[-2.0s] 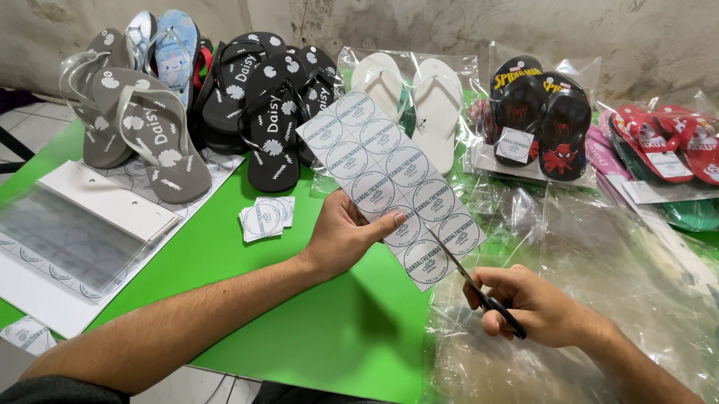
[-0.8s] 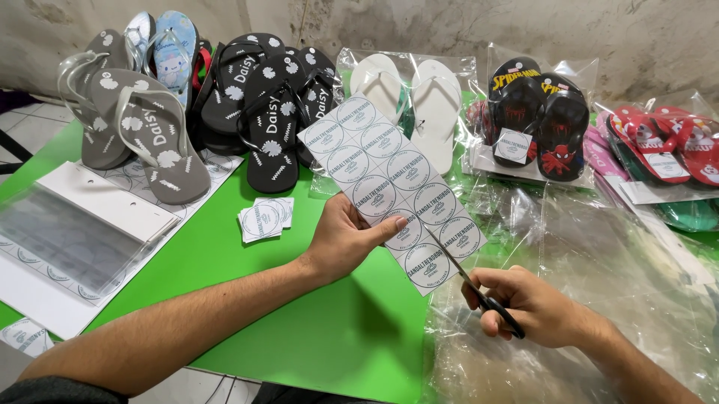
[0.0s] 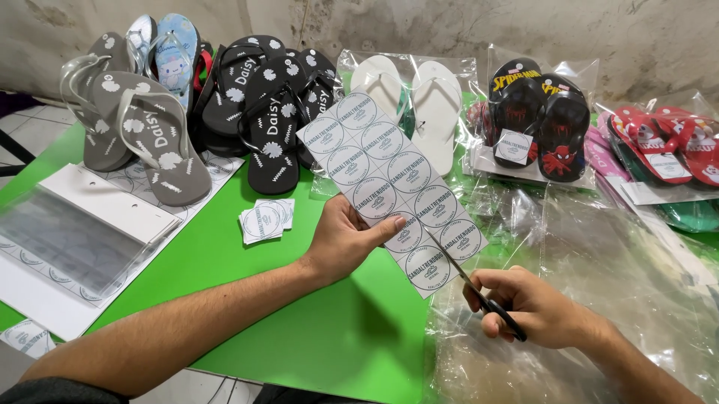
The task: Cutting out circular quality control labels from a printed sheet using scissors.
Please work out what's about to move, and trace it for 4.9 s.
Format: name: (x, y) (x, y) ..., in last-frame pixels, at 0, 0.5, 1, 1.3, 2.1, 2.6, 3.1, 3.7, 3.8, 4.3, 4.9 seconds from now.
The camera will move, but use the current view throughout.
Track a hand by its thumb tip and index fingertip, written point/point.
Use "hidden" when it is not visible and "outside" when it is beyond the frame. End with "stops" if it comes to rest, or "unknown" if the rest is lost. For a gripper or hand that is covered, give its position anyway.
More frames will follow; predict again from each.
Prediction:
left hand: (407, 222)/(347, 241) (408, 225)/(346, 240) (408, 224)/(346, 241) (405, 220)/(401, 209) (409, 226)/(363, 244) (408, 225)/(351, 242) (409, 225)/(365, 247) (411, 228)/(368, 249) (410, 228)/(367, 248) (411, 229)/(371, 248) (411, 231)/(410, 233)

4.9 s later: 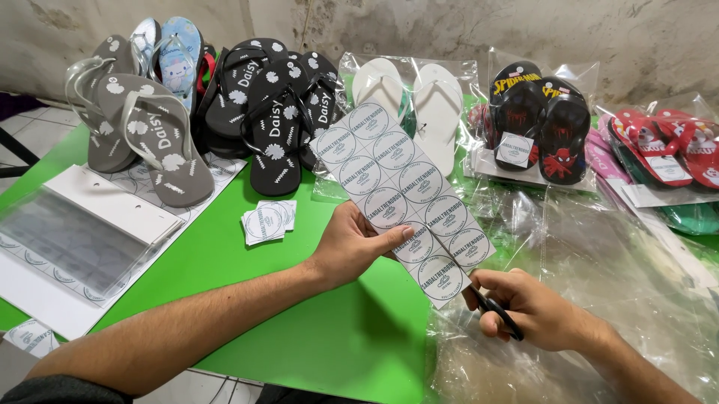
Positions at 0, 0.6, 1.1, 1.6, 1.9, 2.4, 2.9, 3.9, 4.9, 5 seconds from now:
left hand: (413, 231)/(412, 234) (414, 232)/(411, 236) (407, 222)/(356, 249) (410, 227)/(355, 250) (408, 227)/(356, 252) (409, 226)/(366, 253) (410, 227)/(360, 252) (413, 231)/(368, 256) (406, 224)/(350, 244) (406, 225)/(350, 247)

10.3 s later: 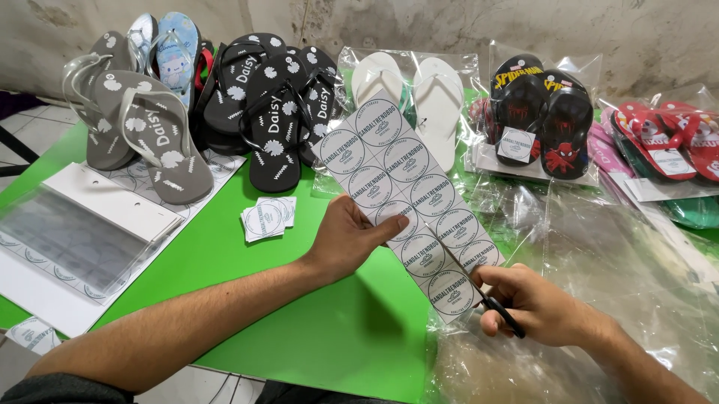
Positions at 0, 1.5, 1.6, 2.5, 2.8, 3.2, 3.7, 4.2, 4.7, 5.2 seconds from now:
left hand: (409, 220)/(353, 246) (411, 226)/(353, 245) (411, 226)/(354, 245) (412, 228)/(367, 249) (412, 229)/(364, 250) (413, 230)/(357, 246) (414, 231)/(356, 248) stops

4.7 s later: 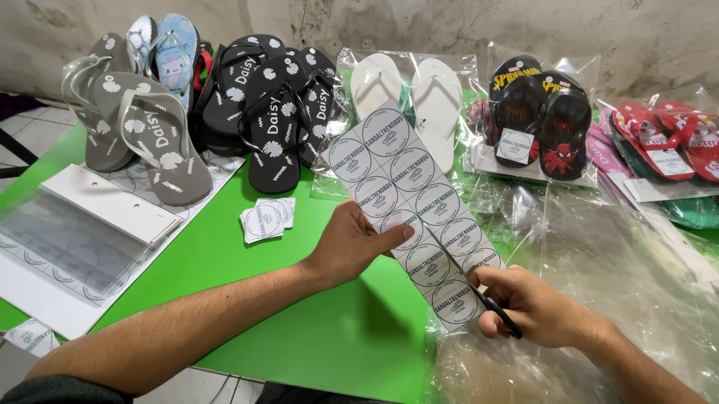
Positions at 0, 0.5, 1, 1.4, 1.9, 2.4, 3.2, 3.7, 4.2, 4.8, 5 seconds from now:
left hand: (413, 232)/(355, 249) (415, 235)/(356, 248) (409, 224)/(350, 246) (410, 225)/(359, 251) (411, 227)/(368, 252) (411, 226)/(368, 253) (413, 231)/(374, 254) (413, 230)/(363, 252) (417, 234)/(366, 254) (415, 235)/(407, 248) (417, 236)/(395, 256)
right hand: (468, 315)/(481, 313) (467, 314)/(485, 314) (473, 316)/(482, 315) (475, 316)/(486, 313) (468, 314)/(487, 312) (467, 313)/(491, 315) (473, 316)/(493, 314) (466, 315)/(492, 313) (470, 314)/(490, 313) (466, 315)/(498, 311) (468, 313)/(497, 312)

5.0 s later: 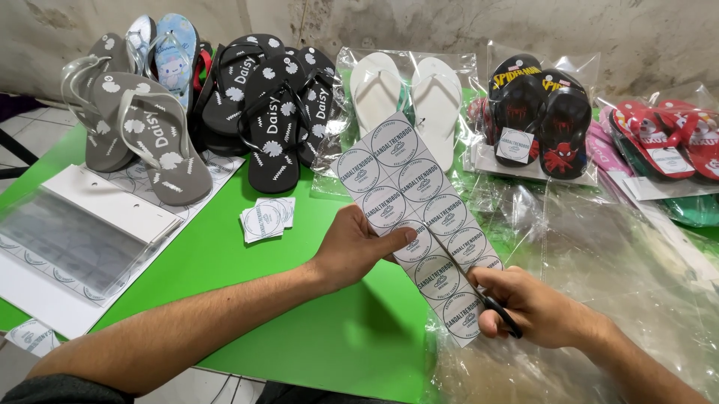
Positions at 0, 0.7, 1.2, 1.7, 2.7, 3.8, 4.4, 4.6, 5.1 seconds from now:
left hand: (416, 235)/(395, 255) (408, 223)/(369, 245) (410, 227)/(360, 243) (411, 227)/(404, 234) (411, 228)/(369, 247) (406, 221)/(362, 243) (408, 224)/(376, 243) (409, 224)/(373, 245) (409, 225)/(365, 243)
right hand: (468, 312)/(497, 311) (472, 314)/(482, 313) (473, 315)/(489, 314) (465, 314)/(491, 315) (467, 314)/(490, 315) (464, 316)/(493, 314) (468, 316)/(481, 316) stops

